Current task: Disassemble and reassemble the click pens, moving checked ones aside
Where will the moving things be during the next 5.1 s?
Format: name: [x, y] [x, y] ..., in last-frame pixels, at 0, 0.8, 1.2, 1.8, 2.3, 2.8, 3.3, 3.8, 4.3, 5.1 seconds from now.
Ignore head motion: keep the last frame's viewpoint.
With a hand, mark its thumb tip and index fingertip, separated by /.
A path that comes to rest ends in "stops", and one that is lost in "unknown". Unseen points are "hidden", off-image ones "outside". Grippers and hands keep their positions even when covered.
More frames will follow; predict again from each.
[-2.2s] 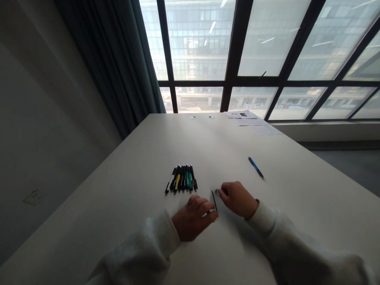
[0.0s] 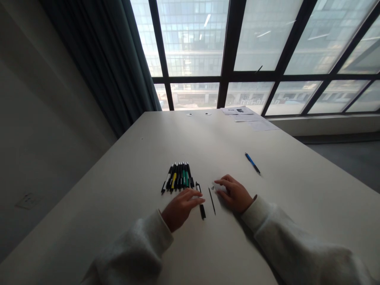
white click pen with black grip: [201, 201] [201, 201] [202, 204] [177, 188] [168, 157] [175, 163] [178, 167] [191, 173] [191, 179] [190, 179]
thin black ink refill: [212, 201] [212, 201] [211, 199] [203, 203] [213, 146] [211, 157] [212, 159] [209, 170] hidden hidden
left hand: [197, 201]/[204, 201] [198, 202]/[205, 203] [203, 207]/[206, 206] [180, 190]/[184, 192] [174, 159]/[178, 158] [181, 166]/[182, 163] [183, 170]/[185, 167] [197, 176]/[199, 174] [196, 171]/[202, 177] [192, 170]/[200, 175]
right hand: [219, 191]/[214, 183] [217, 198]/[220, 198] [211, 206]/[217, 206] [212, 203]/[210, 206] [225, 153]/[222, 150] [228, 155]/[223, 152] [229, 155]/[225, 154] [214, 173]/[212, 168] [212, 190]/[210, 177] [222, 187]/[216, 188]

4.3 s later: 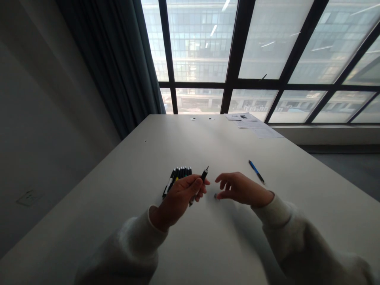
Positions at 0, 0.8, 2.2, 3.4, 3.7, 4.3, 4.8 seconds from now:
white click pen with black grip: [198, 187] [197, 187] [204, 188] [201, 193] [204, 200] [205, 203] [203, 191]
silver pen tip cone: [216, 196] [216, 196] [216, 196] [219, 180] [220, 175] [217, 178] [218, 184]
small pen spring: [218, 196] [220, 195] [218, 179] [205, 166] [211, 173] hidden hidden
left hand: [202, 179]/[208, 185] [199, 177]/[205, 182] [209, 187]/[215, 190] [202, 179]/[208, 179] [206, 184]/[214, 189] [209, 189]/[217, 197] [209, 192]/[212, 191]
right hand: [217, 198]/[215, 184] [226, 195]/[220, 196] [223, 182]/[222, 180] [216, 202]/[215, 202] [224, 177]/[221, 172] [222, 183]/[218, 174] [220, 188]/[216, 184]

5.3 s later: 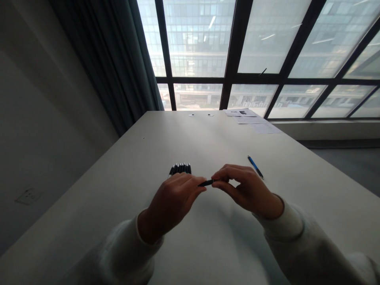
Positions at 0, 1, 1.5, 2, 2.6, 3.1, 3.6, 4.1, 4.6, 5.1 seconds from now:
white click pen with black grip: [198, 185] [196, 181] [190, 181] [182, 179] [214, 173] [226, 193] [220, 193] [218, 196] [219, 193] [201, 182]
silver pen tip cone: [214, 181] [217, 182] [213, 182] [224, 171] [239, 155] [224, 160] [221, 164] [217, 167] [216, 162] hidden
left hand: [205, 191]/[209, 182] [203, 185]/[205, 181] [200, 184]/[203, 180] [198, 188]/[202, 187] [199, 185]/[206, 171] [228, 221]/[230, 216] [220, 214]/[226, 211] [221, 217]/[223, 214] [223, 226]/[222, 219] [184, 165]/[195, 174]
right hand: [215, 187]/[213, 183] [214, 187]/[214, 183] [210, 189]/[214, 193] [208, 183]/[218, 209] [233, 161]/[227, 168] [227, 171]/[219, 172] [218, 184]/[211, 178] [217, 185]/[208, 180] [218, 180]/[213, 163] [207, 195]/[204, 186]

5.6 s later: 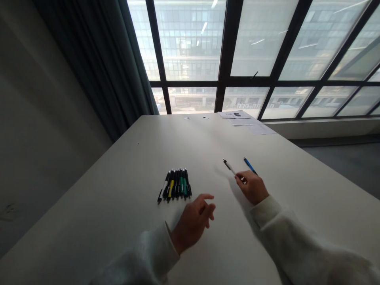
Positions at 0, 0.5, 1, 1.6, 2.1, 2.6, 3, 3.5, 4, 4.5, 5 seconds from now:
white click pen with black grip: [233, 172] [246, 164] [250, 166] [252, 166] [251, 167] [250, 166] [241, 161] stops
black click pen: [188, 184] [188, 184] [188, 184] [188, 184] [188, 184] [188, 184] [188, 184] [191, 185] [197, 179] [195, 153] [200, 161]
silver pen tip cone: hidden hidden hidden hidden hidden hidden hidden hidden [181, 171] [161, 149] [166, 156]
left hand: [213, 201]/[213, 198] [225, 213]/[223, 215] [226, 215]/[223, 218] [227, 215]/[223, 219] [226, 216]/[223, 220] [224, 218]/[221, 223] [216, 244]/[200, 242] [215, 239]/[197, 240] [211, 210]/[203, 216] [162, 152]/[163, 149] [163, 156]/[166, 152]
right hand: [236, 176]/[235, 176] [249, 170]/[248, 171] [251, 169]/[251, 172] [251, 168]/[252, 171] [250, 169]/[251, 168] [247, 168]/[247, 163] [204, 197]/[202, 189] [193, 199]/[189, 187] [204, 181]/[202, 180] [218, 153]/[220, 145] [231, 152]/[236, 145]

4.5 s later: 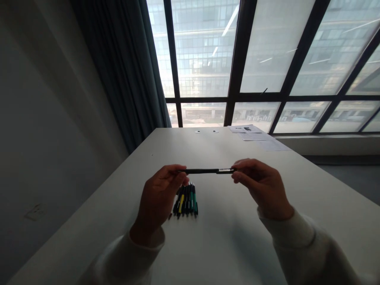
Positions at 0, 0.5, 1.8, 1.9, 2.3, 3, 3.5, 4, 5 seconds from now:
black click pen: [208, 171] [213, 178] [214, 182] [214, 182] [215, 182] [216, 183] [217, 185] [212, 189] [208, 198]
silver pen tip cone: [183, 171] [188, 178] [191, 181] [191, 181] [192, 180] [193, 182] [193, 183] [205, 186] [226, 193]
left hand: [184, 174]/[184, 170] [186, 179]/[188, 175] [188, 179]/[186, 179] [188, 178]/[186, 179] [188, 179]/[188, 181] [191, 179]/[192, 186] [191, 177]/[192, 190] [197, 184]/[199, 180] [213, 199]/[216, 196]
right hand: [234, 177]/[236, 170] [247, 178]/[252, 172] [247, 177]/[245, 179] [247, 177]/[246, 181] [248, 177]/[246, 184] [247, 176]/[247, 188] [247, 175]/[247, 192] [237, 176]/[238, 196] [228, 187]/[227, 202]

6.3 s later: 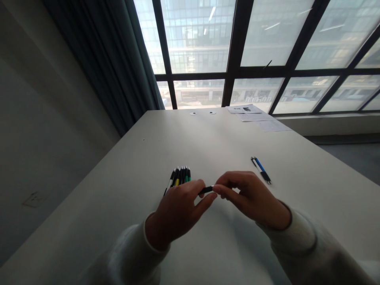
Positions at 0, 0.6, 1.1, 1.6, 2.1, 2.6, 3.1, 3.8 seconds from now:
silver pen tip cone: [214, 188] [215, 187] [216, 186] hidden hidden hidden hidden [230, 197]
left hand: [212, 193]/[201, 200] [210, 195]/[199, 202] [209, 192]/[193, 203] [208, 191]/[191, 203] [208, 192]/[192, 205] [212, 196]/[196, 206] [211, 194]/[212, 194] [209, 194]/[205, 202]
right hand: [215, 191]/[216, 191] [216, 194]/[209, 191] [219, 190]/[211, 185] [228, 192]/[224, 193] [232, 197]/[226, 196] [220, 197]/[217, 195] [223, 191]/[221, 190] [236, 195]/[238, 195]

